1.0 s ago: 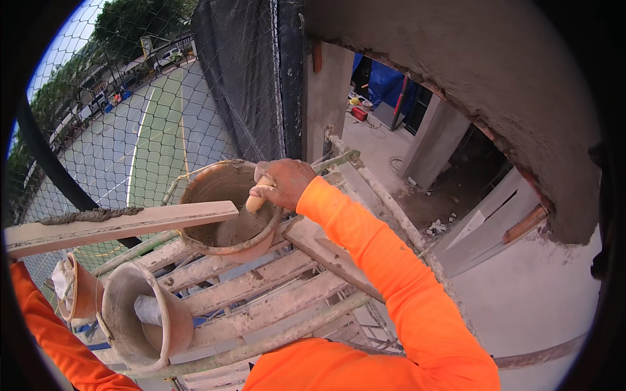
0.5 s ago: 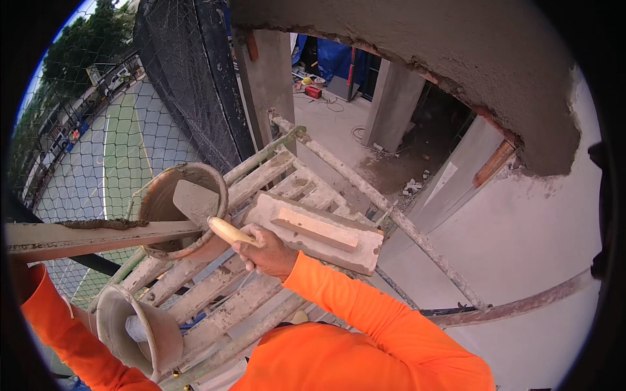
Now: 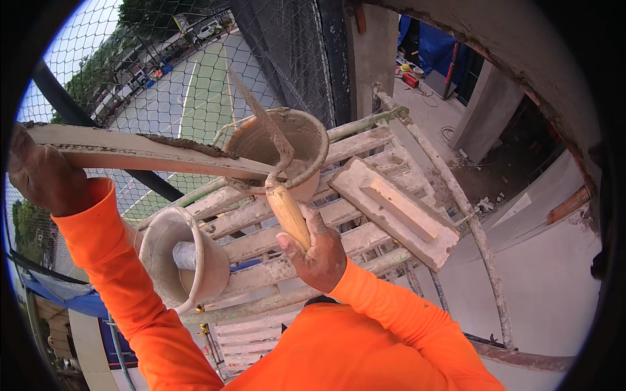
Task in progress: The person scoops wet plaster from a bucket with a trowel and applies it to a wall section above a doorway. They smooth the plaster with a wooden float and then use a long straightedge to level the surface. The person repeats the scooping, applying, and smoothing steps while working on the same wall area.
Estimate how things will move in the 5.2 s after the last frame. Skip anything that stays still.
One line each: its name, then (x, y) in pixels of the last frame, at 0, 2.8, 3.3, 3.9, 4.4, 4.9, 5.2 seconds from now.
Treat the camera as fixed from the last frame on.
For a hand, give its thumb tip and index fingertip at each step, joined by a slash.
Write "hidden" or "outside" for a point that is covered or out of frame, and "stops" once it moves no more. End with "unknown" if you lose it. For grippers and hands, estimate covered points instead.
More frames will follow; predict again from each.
wooden-handled trowel: (278, 174) (295, 164) stops
long wooden straightedge: (127, 152) hidden (264, 170) (384, 161) (419, 167) (430, 211) (427, 205)
right hand: (275, 240)/(289, 201) (359, 248)/(360, 227) (442, 262)/(481, 246) (464, 313)/(488, 301) (487, 309)/(508, 296) (490, 309)/(506, 294) (495, 291)/(508, 276)

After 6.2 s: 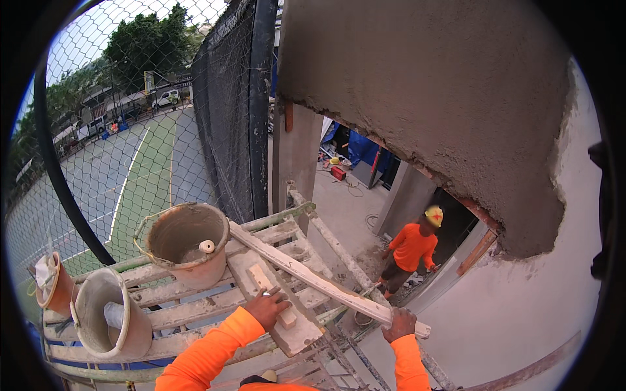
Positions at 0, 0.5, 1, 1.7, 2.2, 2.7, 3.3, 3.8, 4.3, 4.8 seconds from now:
long wooden straightedge: (323, 284) (310, 290) (306, 299) (321, 291) (321, 292) (320, 286) (304, 235) (163, 218) (61, 311) (62, 280)
wooden plastering float: (274, 299) (285, 305) (275, 306) (243, 306) stops
left hand: (274, 316)/(287, 303) (262, 324)/(271, 306) (269, 315)/(281, 307) (237, 345)/(242, 327) (217, 357)/(213, 343) (220, 363)/(217, 348) (163, 380)/(159, 370) (164, 380)/(158, 367) (72, 361)/(51, 347) (74, 374)/(65, 371)
right hand: (382, 327)/(392, 310) (347, 327)/(358, 313) (347, 338)/(359, 322) (339, 326)/(348, 308) (311, 380)/(316, 366) (315, 293)/(326, 277) (338, 283)/(351, 263) (225, 293)/(229, 266) (87, 308)/(66, 291) (95, 336)/(71, 311)

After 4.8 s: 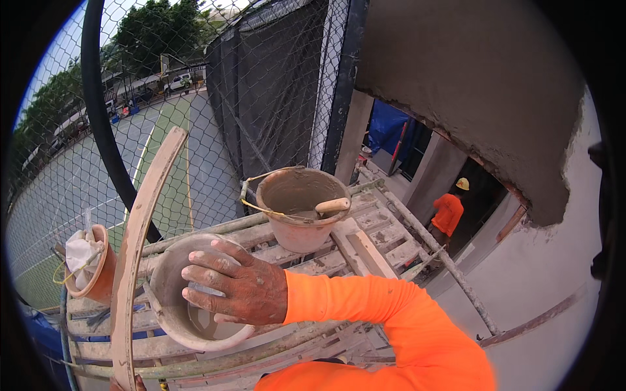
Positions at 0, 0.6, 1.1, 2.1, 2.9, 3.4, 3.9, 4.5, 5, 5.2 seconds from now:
wooden-handled trowel: (322, 209) (322, 209) (322, 209) (322, 209) (322, 209) (322, 209) (322, 209) (322, 209) (322, 209) (324, 230)
long wooden straightedge: (130, 254) (185, 225) (200, 221) (178, 364) stops
orange plaster bucket with yellow handle: (302, 206) (302, 206) (302, 206) (302, 206) (302, 206) (308, 223) (307, 213) (307, 213) (310, 221) (318, 227)
left hand: (135, 383)/(120, 382) (160, 347)/(141, 341) (180, 345)/(154, 340) (245, 384)/(243, 386) (256, 383)/(250, 381) outside (299, 385)/(298, 383) (278, 255)/(261, 257) (287, 260)/(267, 253) (306, 270)/(277, 262)
right hand: (220, 320)/(188, 293) (344, 282)/(346, 259) (337, 297)/(340, 281) (309, 339)/(306, 329) (319, 244)/(319, 224) (334, 269)/(327, 260) (325, 269)/(319, 244) (364, 270)/(361, 253) (373, 255)/(372, 238) (342, 245)/(336, 229)

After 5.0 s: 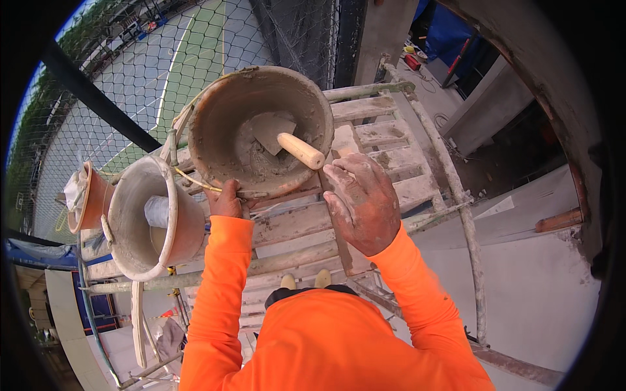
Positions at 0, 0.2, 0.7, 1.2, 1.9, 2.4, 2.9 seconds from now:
wooden-handled trowel: (284, 141) (284, 144) (317, 114) (303, 142) (330, 149) (307, 181) (294, 165)
orange plaster bucket with yellow handle: (261, 132) (270, 140) (287, 148) (288, 150) (294, 157) (283, 149) (291, 157)
left hand: (234, 180)/(218, 169) (252, 195)/(226, 181) (282, 205)/(248, 184) (275, 205)/(243, 180) (277, 209)/(248, 182) (265, 203)/(240, 174) (265, 212)/(240, 181)
right hand: (331, 197)/(332, 172) (305, 168)/(301, 143) (338, 140)/(324, 118) (329, 176)/(320, 149) (331, 178)/(334, 160) (326, 210)/(312, 183) (307, 207)/(306, 184)

